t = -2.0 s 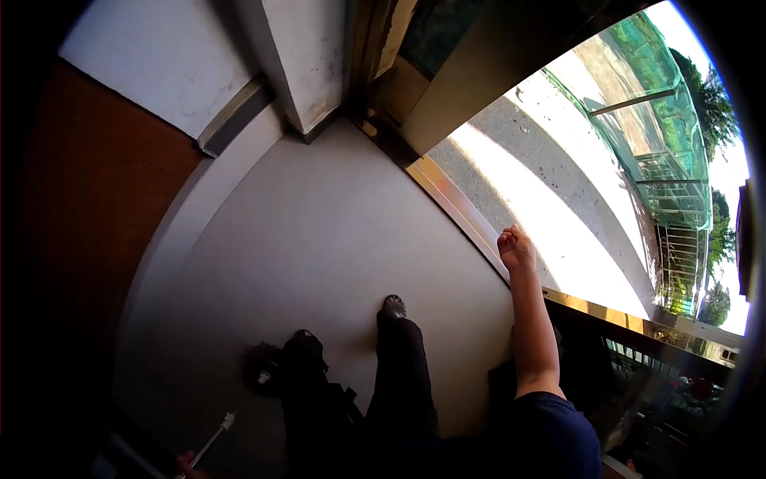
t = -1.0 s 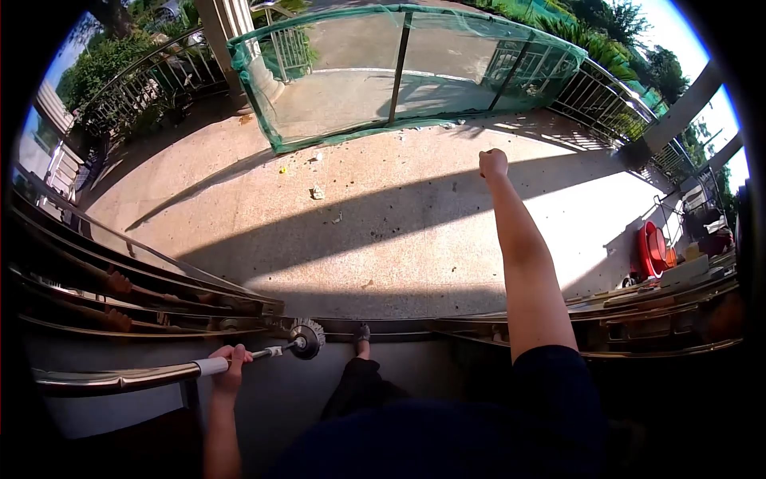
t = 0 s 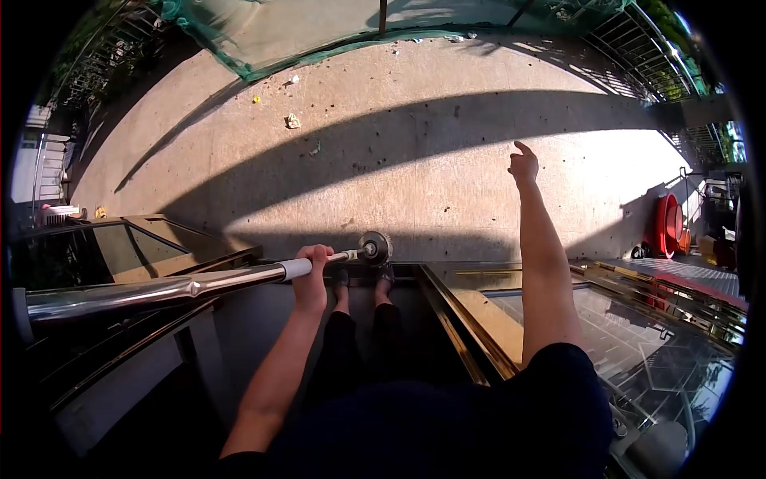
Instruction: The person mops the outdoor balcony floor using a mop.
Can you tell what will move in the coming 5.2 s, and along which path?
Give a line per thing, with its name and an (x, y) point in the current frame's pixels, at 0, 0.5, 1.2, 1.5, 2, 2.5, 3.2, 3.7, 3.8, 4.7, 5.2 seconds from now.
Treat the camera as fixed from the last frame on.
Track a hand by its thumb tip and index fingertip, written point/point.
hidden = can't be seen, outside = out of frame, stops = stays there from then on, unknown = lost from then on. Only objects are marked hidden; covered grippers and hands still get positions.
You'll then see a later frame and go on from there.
spin mop with metal pole: (299, 267) (291, 301) (289, 294) (328, 290) (443, 261) (213, 302) (205, 301) (158, 256) (224, 218) (237, 266) (185, 89)
left hand: (321, 249)/(323, 256) (305, 290)/(309, 289) (141, 422)/(128, 415) (202, 416)/(180, 394) (338, 359)/(334, 338) (112, 367)/(113, 353) (100, 382)/(101, 371) (51, 265)/(59, 258) (105, 312)/(106, 301) (106, 338)/(108, 318) (92, 114)/(95, 99)
right hand: (509, 157)/(512, 147) (349, 262)/(332, 273) (281, 281)/(283, 283) (327, 271)/(330, 278) (458, 239)/(459, 241) (266, 272)/(268, 275) (264, 268)/(266, 277) (211, 232)/(212, 239) (204, 213)/(203, 218) (310, 227)/(312, 230) (217, 105)/(219, 108)

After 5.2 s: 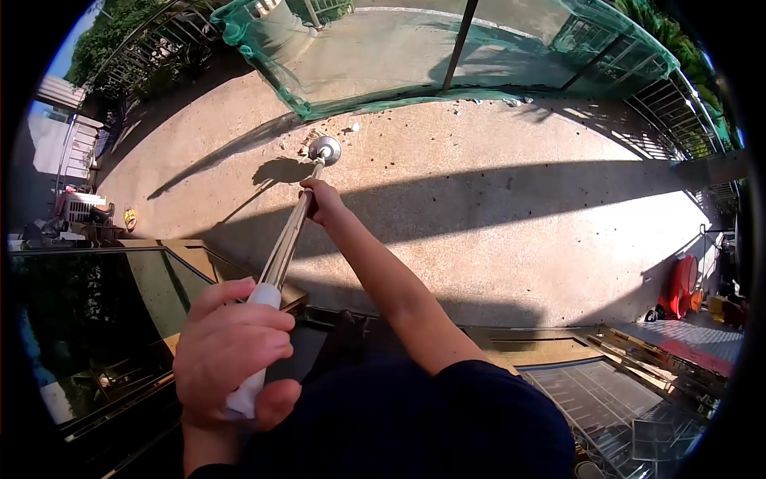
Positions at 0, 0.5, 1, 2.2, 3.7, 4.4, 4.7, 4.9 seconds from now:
spin mop with metal pole: (303, 204) (315, 285) (300, 284) (518, 272) (527, 87) (351, 140) (304, 191) (325, 184)
left hand: (307, 385)/(283, 348) (123, 389)/(145, 346) outside/(212, 468) (458, 310)/(453, 313) (527, 93)/(526, 98) (327, 216)/(325, 209) (249, 301)/(254, 285) (267, 278)/(276, 267)
right hand: (307, 185)/(310, 191) (342, 259)/(346, 263) (303, 229)/(306, 236) (483, 267)/(487, 273) (515, 97)/(512, 103) (338, 167)/(340, 170) (299, 211)/(300, 218) (324, 205)/(326, 208)

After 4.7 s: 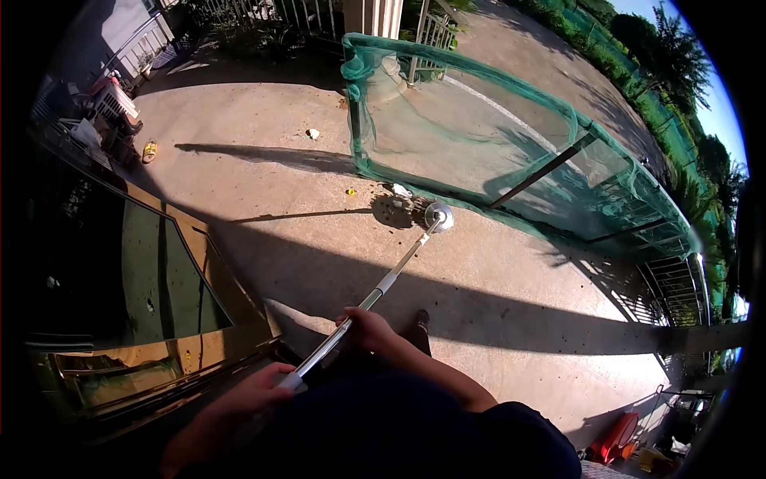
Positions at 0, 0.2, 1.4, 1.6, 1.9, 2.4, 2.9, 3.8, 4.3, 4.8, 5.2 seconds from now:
spin mop with metal pole: (369, 303) (388, 304) (278, 261) (319, 288) (394, 308) (280, 224) (276, 243) (297, 184) (214, 218) (195, 222) (181, 179)
left hand: (294, 390)/(296, 370) (315, 374)/(322, 362) (180, 343)/(190, 333) (204, 347)/(216, 337) (303, 316)/(320, 317) (164, 245)/(180, 230) (133, 276)/(143, 265) (201, 223)/(210, 216) (101, 325)/(109, 320) (124, 298)/(126, 286) (104, 215)/(108, 207)
right hand: (350, 308)/(347, 312) (372, 309)/(370, 311) (252, 281)/(251, 288) (290, 301)/(288, 306) (383, 308)/(379, 313) (266, 235)/(268, 241) (272, 247)/(270, 255) (285, 210)/(292, 211) (205, 249)/(207, 256) (348, 68)/(344, 45) (386, 64)/(386, 59)

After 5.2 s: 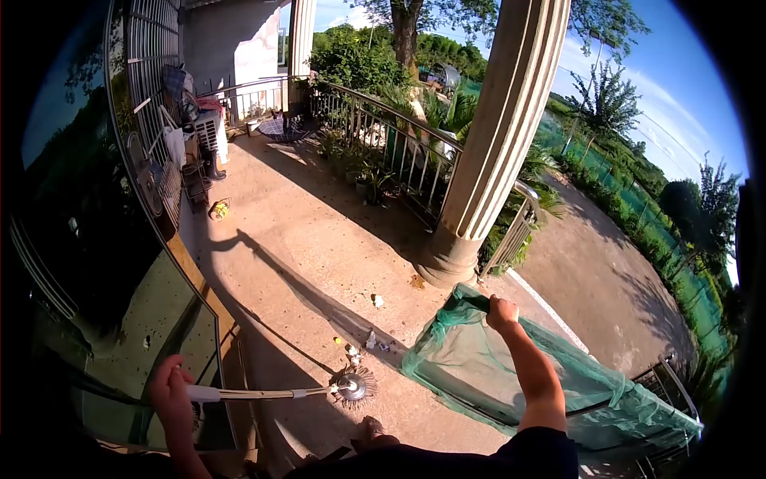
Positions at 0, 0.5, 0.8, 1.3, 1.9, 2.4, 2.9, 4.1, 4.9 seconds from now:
spin mop with metal pole: (281, 394) (277, 440) (274, 463) outside (265, 420) (313, 363) (373, 313) (369, 324) (296, 422)
green mesh gate: (574, 395) (559, 473) outside outside stops
left hand: (175, 373)/(181, 363) (202, 395)/(201, 385) (194, 426)/(195, 419) outside (160, 470)/(163, 468) (203, 387)/(203, 378) (291, 311)/(296, 299) (287, 358)/(282, 352) outside
right hand: (493, 311)/(494, 305) (436, 475)/(438, 471) outside outside (247, 428)/(249, 431) (287, 366)/(288, 375) (354, 316)/(353, 322) (371, 340)/(371, 345) (299, 448)/(307, 449)

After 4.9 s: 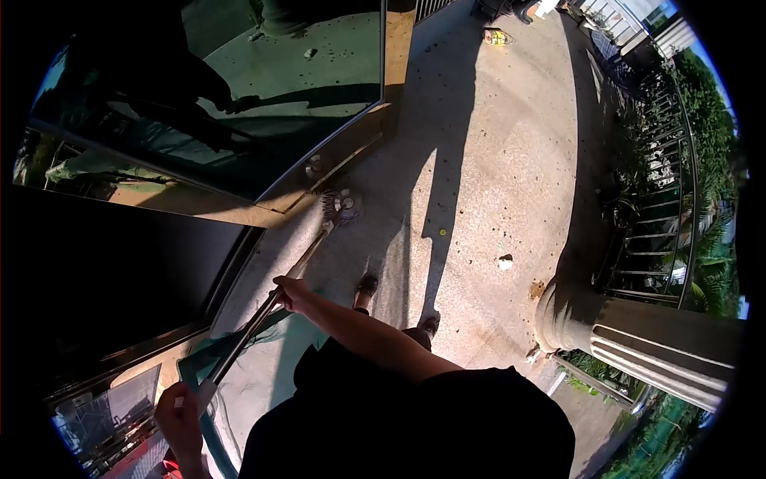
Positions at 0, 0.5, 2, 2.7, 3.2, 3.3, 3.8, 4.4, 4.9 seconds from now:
spin mop with metal pole: (291, 277) (525, 316) (327, 292) (545, 326) (538, 413) (537, 420) (479, 388) (526, 437) (501, 440)
crumpled cream paper wad: (505, 261) (590, 316) hidden hidden hidden hidden hidden hidden hidden
left hand: (188, 398)/(184, 386) (502, 345)/(505, 337) (267, 424)/(270, 419) (525, 356)/(523, 346) (533, 405)/(536, 403) (525, 404)/(528, 403) (346, 455)/(353, 446) (516, 444)/(517, 440) outside
right hand: (275, 279)/(277, 288) (502, 296)/(498, 300) (309, 278)/(310, 288) (521, 306)/(515, 310) (530, 408)/(527, 409) (530, 413)/(526, 415) (456, 357)/(449, 360) (516, 417)/(515, 419) (479, 413)/(471, 414)

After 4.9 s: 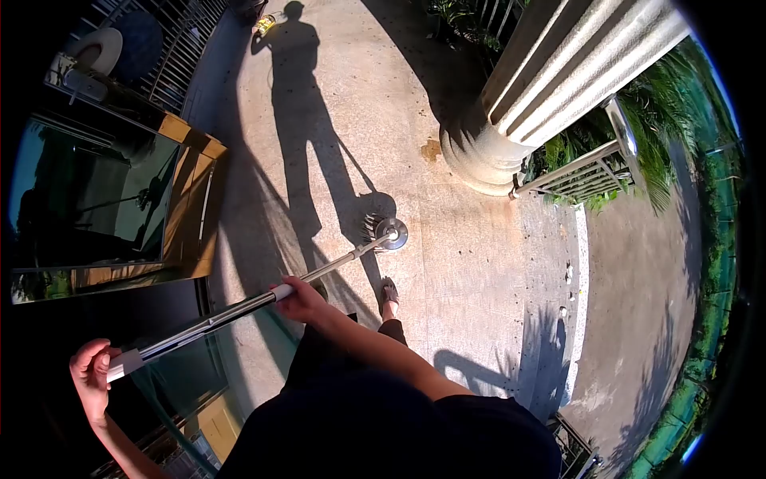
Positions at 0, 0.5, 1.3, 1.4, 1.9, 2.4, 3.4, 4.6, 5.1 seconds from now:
spin mop with metal pole: (288, 287) (455, 290) (150, 214) (151, 207) (219, 87) (250, 5) (170, 83) outside outside
gold-framed glass door: (102, 192) (102, 192) (102, 192) (102, 192) (102, 192) (90, 146) (94, 227) (91, 116) (93, 73)
left hand: (110, 352)/(108, 343) (354, 313)/(358, 307) (74, 302)/(73, 296) (85, 296)/(87, 293) (140, 80)/(135, 84) (78, 87)/(76, 96) (70, 148)/(64, 153) (71, 110)/(68, 112) (107, 60)/(108, 63)
right hand: (289, 277)/(282, 283) (468, 276)/(463, 280) (189, 214)/(187, 220) (181, 212)/(179, 216) (213, 82)/(214, 81) outside (167, 87)/(169, 88) outside outside

